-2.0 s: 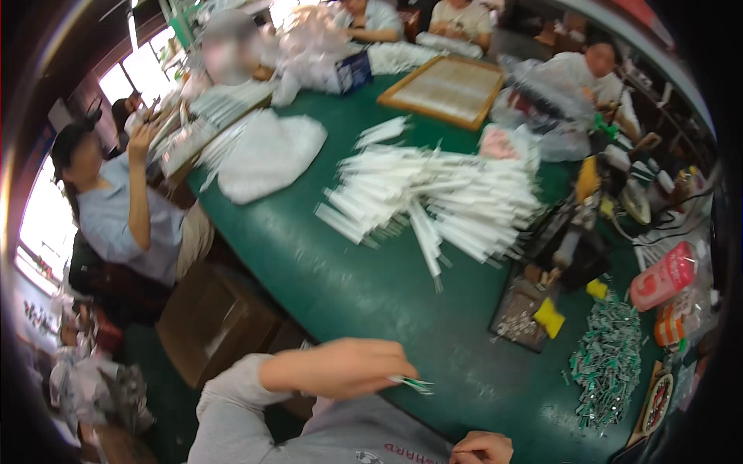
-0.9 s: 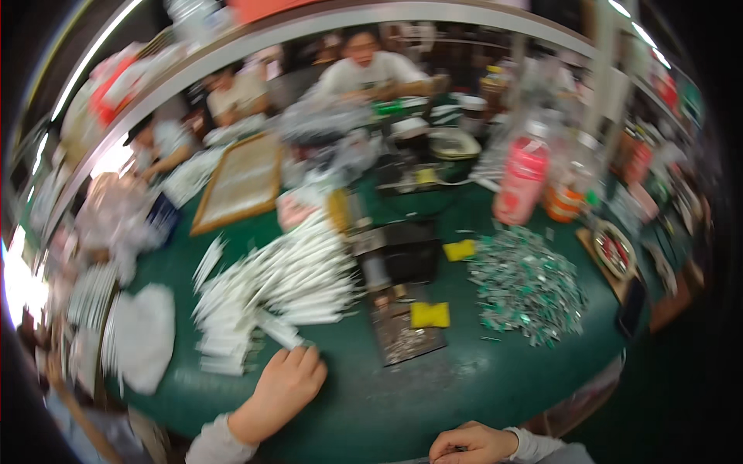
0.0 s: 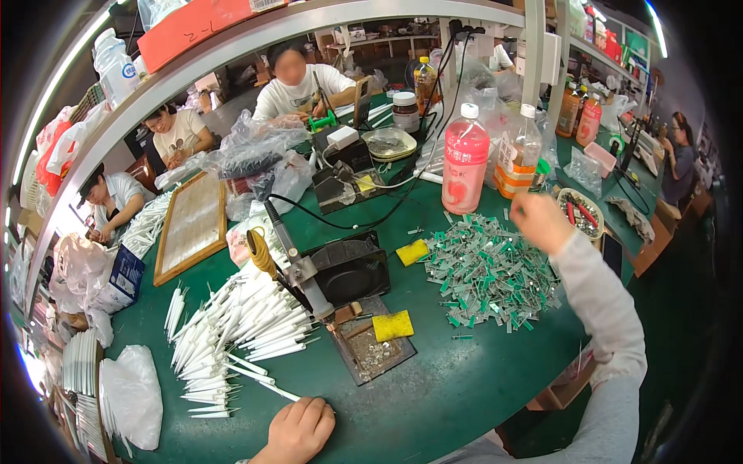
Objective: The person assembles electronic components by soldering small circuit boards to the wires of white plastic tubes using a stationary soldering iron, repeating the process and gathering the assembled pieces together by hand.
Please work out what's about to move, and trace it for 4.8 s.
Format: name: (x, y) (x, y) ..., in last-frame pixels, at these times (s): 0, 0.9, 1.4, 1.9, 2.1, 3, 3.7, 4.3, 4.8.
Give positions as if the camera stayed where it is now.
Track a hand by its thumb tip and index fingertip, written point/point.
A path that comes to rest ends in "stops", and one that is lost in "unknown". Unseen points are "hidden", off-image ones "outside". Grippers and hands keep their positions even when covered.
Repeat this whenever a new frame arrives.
white plastic tube with wires: (280, 392) (287, 387) (293, 398) (354, 438) (354, 433) (354, 418) (351, 418) (350, 419) (339, 401)
small green circuit board: hidden hidden hidden (407, 430) (405, 432) (382, 406) (375, 403) (375, 403) (363, 383)
thin solder wire: hidden hidden hidden (442, 438) (432, 435) (418, 425) (411, 424) (411, 422) (422, 404)
left hand: (324, 418)/(326, 410) (335, 410)/(332, 399) (346, 420)/(343, 411) (371, 437)/(371, 429) (370, 432)/(373, 430) (371, 417)/(371, 413) (367, 416)/(365, 414) (367, 416)/(365, 413) (356, 398)/(354, 396)
right hand: (510, 218)/(513, 214) (526, 189)/(523, 185) (479, 349)/(478, 340) (425, 426)/(412, 425) (407, 428)/(400, 428) (400, 405)/(390, 399) (391, 401)/(389, 392) (390, 401)/(388, 392) (393, 383)/(396, 377)

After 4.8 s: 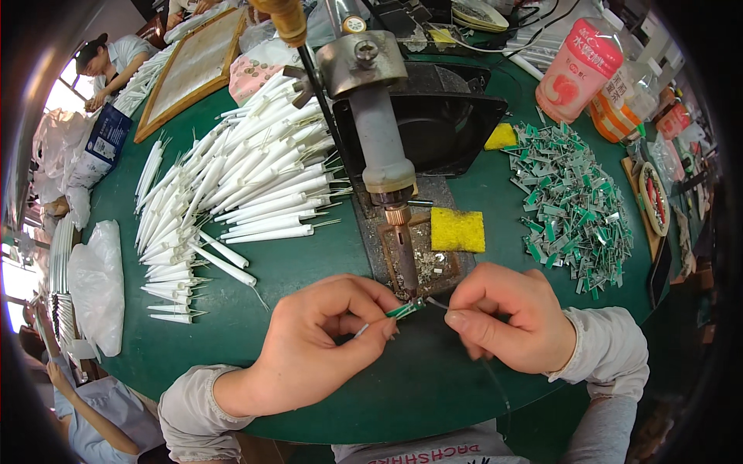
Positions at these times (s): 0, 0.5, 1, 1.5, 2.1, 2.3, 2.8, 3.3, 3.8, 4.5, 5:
white plastic tube with wires: (359, 333) (364, 331) (318, 388) (307, 399) (313, 394) (317, 384) (365, 338) (385, 370) (376, 380) (363, 394) (363, 394)
small green circuit board: (404, 310) (407, 305) (401, 301) (402, 300) (406, 301) (399, 304) (410, 316) (428, 361) (436, 382) stops
white plastic tube with wires: (225, 266) (225, 266) (225, 266) (225, 266) (225, 266) (225, 266) (225, 266) (225, 266) (225, 266) (211, 259) (264, 297)
thin solder wire: (490, 371) (494, 374) (486, 374) (482, 371) (486, 370) (490, 371) (541, 357) (510, 269) (477, 320) (479, 379) (481, 390)
left hand: (387, 332)/(385, 329) (391, 325)/(389, 321) (391, 322)/(387, 319) (388, 317)/(380, 315) (391, 315)/(381, 317) (385, 319)/(375, 319) (392, 335)/(390, 338) (410, 369)/(408, 367) (408, 391)/(414, 381) (264, 303)/(265, 291) (338, 345)/(345, 334)
right hand: (453, 324)/(461, 317) (451, 312)/(465, 311) (447, 312)/(460, 309) (446, 308)/(459, 304) (459, 306)/(465, 304) (468, 305)/(470, 302) (512, 304)/(518, 286) (541, 282)/(539, 272) (508, 322)/(506, 311) (466, 364)/(459, 355) (455, 371)/(452, 362)

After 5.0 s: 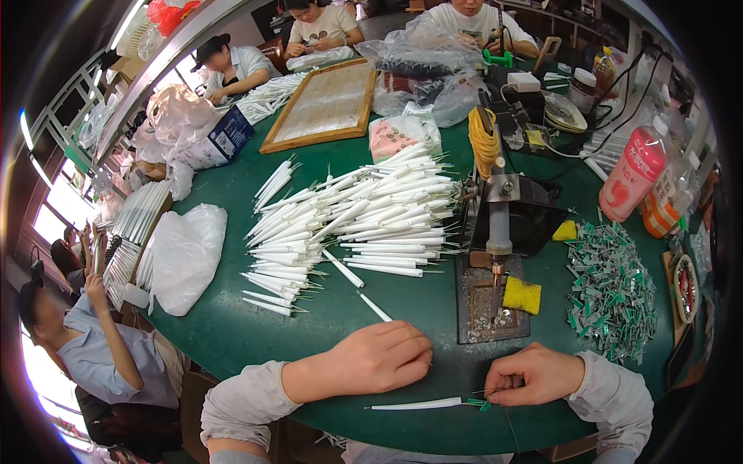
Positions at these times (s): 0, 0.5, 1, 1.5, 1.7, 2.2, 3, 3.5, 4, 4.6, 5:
white plastic tube with wires: (376, 309) (386, 334) (382, 332) (391, 364) (410, 369) hidden hidden hidden hidden hidden hidden
left hand: (414, 361)/(424, 353) (407, 362)/(421, 349) (411, 366)/(424, 354) (423, 379)/(431, 369) (434, 372)/(435, 366) (467, 388)/(464, 383) (471, 391)/(465, 388) (475, 391)/(472, 383) (481, 384)/(474, 378) (478, 397)/(467, 389) (486, 389)/(478, 380)
right hand: (494, 401)/(493, 395) (494, 396)/(491, 393) (494, 396)/(491, 393) (494, 398)/(491, 395) (483, 396)/(485, 392) (493, 393)/(492, 378) (490, 388)/(493, 380) (495, 382)/(491, 381) (495, 380)/(494, 380) (502, 379)/(499, 379) (497, 383)/(497, 380)

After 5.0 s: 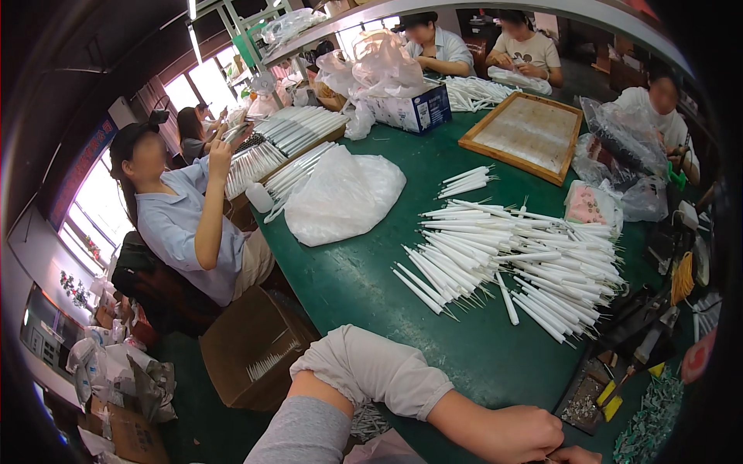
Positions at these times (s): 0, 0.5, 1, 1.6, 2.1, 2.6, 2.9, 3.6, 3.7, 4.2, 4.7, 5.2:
small green circuit board: hidden hidden outside outside outside (536, 462) (536, 460) (537, 454) (540, 451) (556, 437) stops
left hand: (544, 460)/(542, 450) (546, 460)/(544, 452) (537, 456)/(537, 449) (542, 459)/(545, 449) (540, 459)/(537, 452) (535, 452)/(534, 446) (539, 448)/(535, 442) (542, 439)/(538, 437) (541, 436)/(539, 435) (543, 441)/(542, 441) (538, 440)/(541, 437) (537, 439)/(541, 438)
right hand: (552, 459)/(552, 457) (550, 460)/(548, 459) (550, 460)/(554, 454) (551, 459)/(549, 458) (546, 459)/(544, 461) (547, 456)/(543, 457) (549, 452)/(546, 453) (552, 456)/(552, 450) (553, 452)/(553, 447) (565, 444)/(566, 440) stops

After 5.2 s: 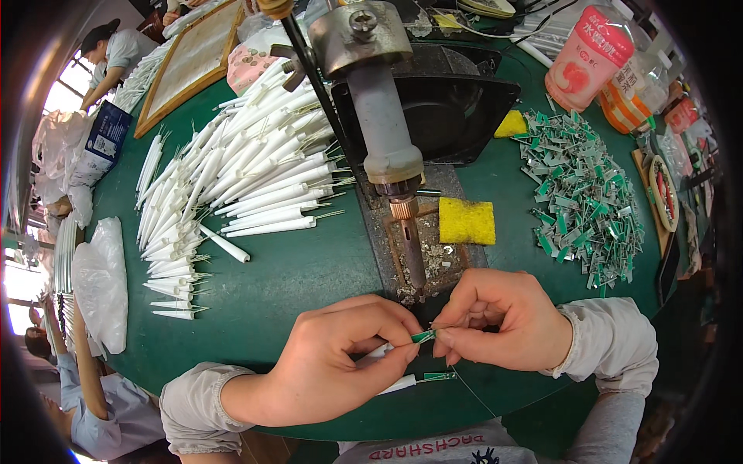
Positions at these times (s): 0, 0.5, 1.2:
white plastic tube with wires: (377, 353) (374, 338) (369, 328)
small green circuit board: (423, 336) (423, 323) (423, 302)
thin solder wire: (471, 391) (473, 386) (493, 384)
left hand: (404, 353)/(407, 348) (404, 339)/(406, 336) (404, 324)/(404, 318)
right hand: (445, 339)/(445, 328) (454, 329)/(462, 316) (456, 314)/(482, 311)

